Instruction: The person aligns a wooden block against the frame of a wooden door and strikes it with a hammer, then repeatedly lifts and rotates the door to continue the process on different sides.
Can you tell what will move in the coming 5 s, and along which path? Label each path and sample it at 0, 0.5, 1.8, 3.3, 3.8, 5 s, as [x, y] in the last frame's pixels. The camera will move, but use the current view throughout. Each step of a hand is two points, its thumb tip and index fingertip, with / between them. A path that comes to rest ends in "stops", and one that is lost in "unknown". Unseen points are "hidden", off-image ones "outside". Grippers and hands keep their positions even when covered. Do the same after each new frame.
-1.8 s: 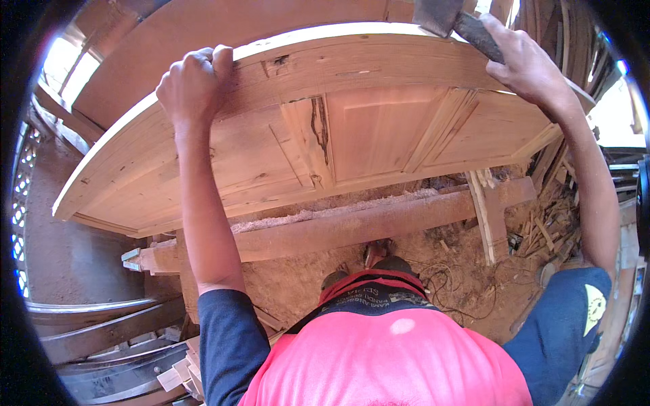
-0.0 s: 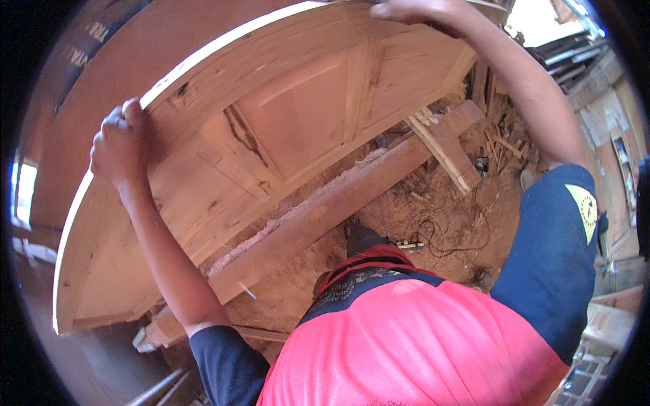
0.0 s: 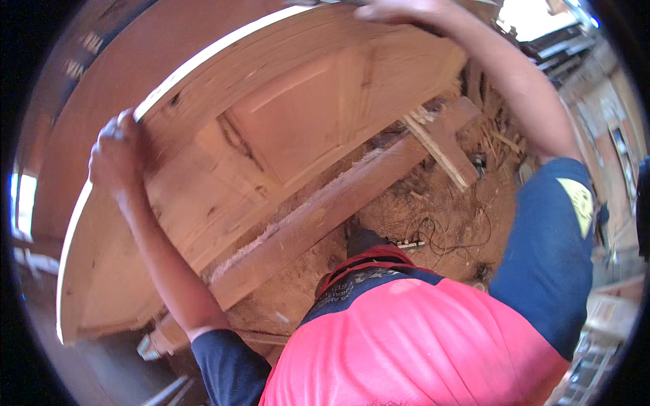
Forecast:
wooden panel door: [279, 127] [288, 118] [294, 103] [189, 223] [281, 132] [271, 114]
hatchet with dark handle: hidden [425, 45] [467, 59] [85, 270] [407, 231] [356, 162]
left hand: [120, 120]/[115, 128] [123, 115]/[119, 119] [126, 126]/[123, 115] [85, 206]/[79, 207] [73, 225]/[73, 215] [114, 111]/[106, 120]
right hand: [342, 14]/outside [429, 80]/[434, 66] [460, 75]/[462, 67] [63, 285]/[68, 266] [401, 249]/[403, 247] [348, 155]/[347, 158]

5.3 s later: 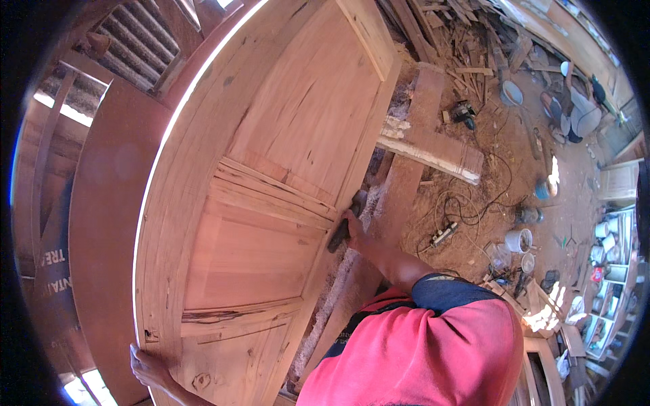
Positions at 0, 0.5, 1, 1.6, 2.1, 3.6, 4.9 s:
wooden panel door: [249, 249] [277, 261] [318, 252] [327, 257] stops
hatchet with dark handle: [346, 221] [394, 236] [426, 248] [437, 250] [448, 247] [478, 314] [456, 353]
left hand: [129, 346]/[133, 348] [150, 309]/[154, 319] [212, 266]/[210, 273] [231, 279]/[227, 279] [344, 305]/[321, 297] [400, 334]/[391, 335] [480, 243]/[485, 235]
right hand: [343, 213]/[342, 215] [384, 232]/[384, 235] [421, 243]/[422, 251] [426, 246]/[426, 253] [437, 245]/[438, 249] [473, 326]/[478, 325] [454, 322]/[454, 323]

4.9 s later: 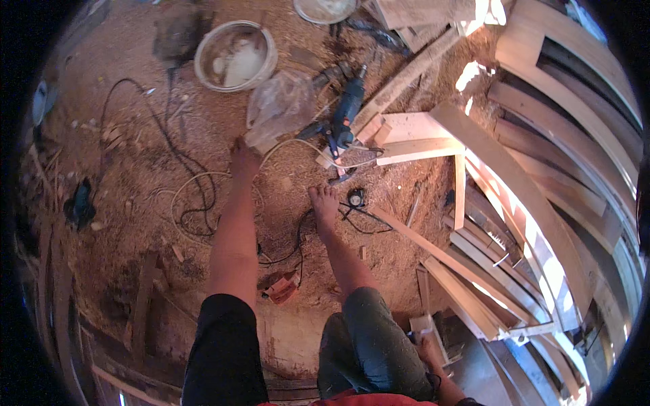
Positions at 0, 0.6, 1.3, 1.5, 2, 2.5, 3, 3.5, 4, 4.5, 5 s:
hatchet with dark handle: [422, 335] [412, 182] [405, 197] hidden hidden hidden hidden hidden hidden hidden hidden
small wooden block: [260, 140] [265, 186] [320, 329] [325, 334] outside [217, 403] stops
claw hammer with orange and black handle: [334, 154] [334, 154] [320, 231] [287, 280] [303, 389] outside outside outside outside outside outside
left hand: [270, 142]/[255, 125] [271, 199]/[257, 191] [323, 337]/[316, 330] [326, 341]/[317, 333] outside/[231, 401] [230, 398]/[214, 403] [227, 398]/[211, 401] stops
right hand: [391, 279]/[397, 269] [389, 196]/[396, 181] [355, 209]/[366, 186] [387, 222]/[385, 201] [360, 328]/[364, 326] outside outside outside outside outside outside

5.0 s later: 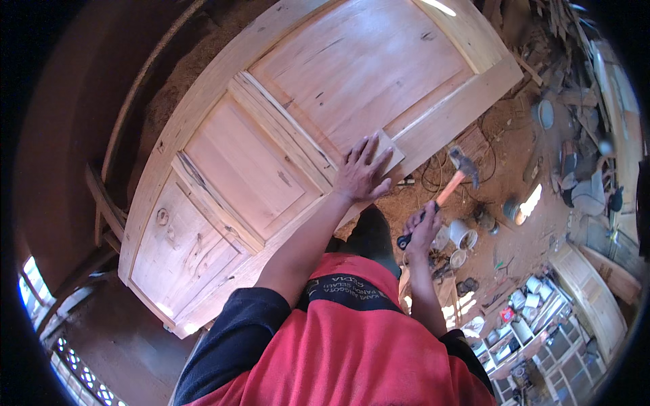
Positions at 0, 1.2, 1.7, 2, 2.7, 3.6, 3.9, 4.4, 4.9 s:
small wooden block: [383, 151] [376, 142] [376, 142] [376, 142] [376, 142] [382, 163] [382, 163] [381, 166] [374, 158]
claw hammer with orange and black handle: [444, 195] [404, 239] [397, 235] [382, 223] [381, 208] [403, 227] [405, 226] [377, 200] [403, 220]
left hand: [387, 181]/[391, 150] [237, 33]/[260, 40] [223, 46]/[240, 52] [203, 67]/[214, 73] [284, 52]/[294, 22] [368, 181]/[403, 154] [364, 175]/[401, 148] [367, 175]/[402, 148] [304, 108]/[298, 88]
right hand: [432, 202]/[424, 213] [393, 250]/[382, 255] [394, 244]/[376, 243] [380, 233]/[364, 236] [370, 221]/[360, 228] [395, 237]/[383, 239] [389, 228]/[379, 227] [362, 211]/[358, 213] [390, 226]/[382, 233]

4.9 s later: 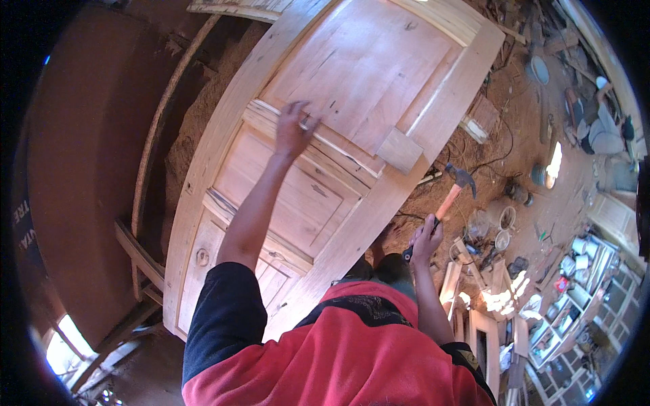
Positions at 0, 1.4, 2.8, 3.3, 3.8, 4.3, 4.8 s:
claw hammer with orange and black handle: [444, 206] [284, 103] [422, 160] [428, 221] [432, 225] [448, 164] [445, 158]
left hand: [322, 121]/[312, 104] [238, 97]/[255, 104] [238, 91]/[252, 93] [225, 93]/[236, 92] [220, 102]/[232, 108] [217, 105]/[227, 111] [216, 107]/[227, 112]
right hand: [433, 214]/[426, 224] [295, 118]/[302, 112] [404, 175]/[407, 184] [424, 228]/[412, 233] [430, 229]/[415, 233] [415, 163]/[428, 178] [408, 159]/[427, 175]

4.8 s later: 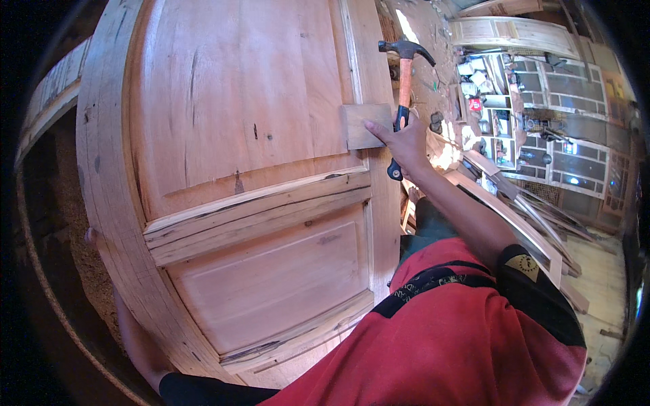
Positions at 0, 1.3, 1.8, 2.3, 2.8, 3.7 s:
claw hammer with orange and black handle: [404, 98] [433, 155] [406, 110] [402, 106] [413, 108] [472, 148]
right hand: [367, 125]/[393, 126] [443, 157]/[436, 176] [375, 131]/[390, 128] [366, 133]/[386, 126] [381, 128]/[400, 125] [467, 153]/[459, 165]

